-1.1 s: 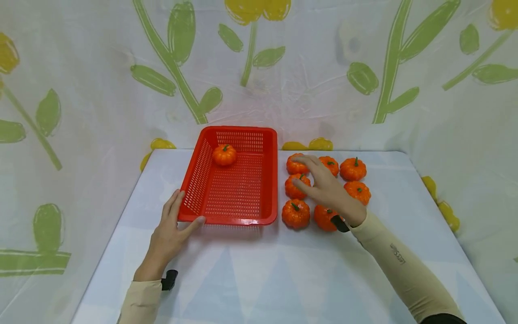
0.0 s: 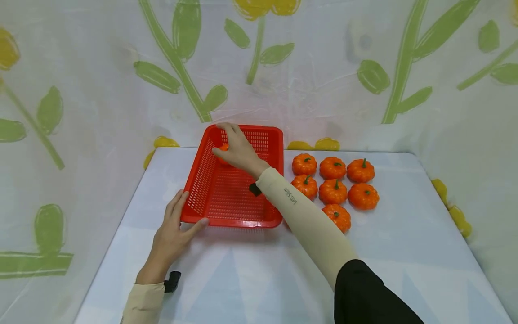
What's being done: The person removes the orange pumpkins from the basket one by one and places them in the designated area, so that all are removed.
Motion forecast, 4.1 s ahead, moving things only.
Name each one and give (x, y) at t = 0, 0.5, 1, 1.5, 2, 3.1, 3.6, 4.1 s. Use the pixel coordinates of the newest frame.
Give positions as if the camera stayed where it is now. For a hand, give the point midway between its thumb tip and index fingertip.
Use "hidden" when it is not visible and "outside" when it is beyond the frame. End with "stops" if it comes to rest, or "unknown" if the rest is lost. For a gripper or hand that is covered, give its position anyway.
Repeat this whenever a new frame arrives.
small orange pumpkin: (226, 153) (228, 154) (227, 155) (226, 158) (227, 155) (237, 138) (271, 143) (313, 165)
right hand: (213, 138) (224, 146) (222, 153) (221, 157) (219, 153) (228, 139) (262, 145) (310, 166)

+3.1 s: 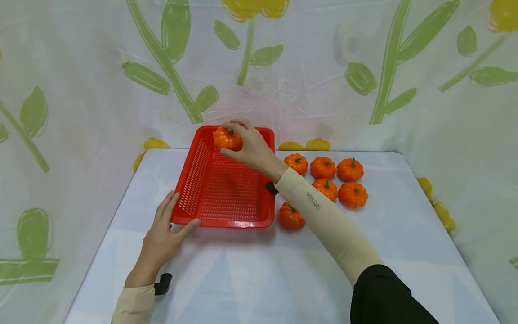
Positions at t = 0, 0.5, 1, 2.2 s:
small orange pumpkin: (227, 139) (261, 143) (303, 164) (362, 220)
right hand: (219, 139) (252, 145) (300, 165) (357, 222)

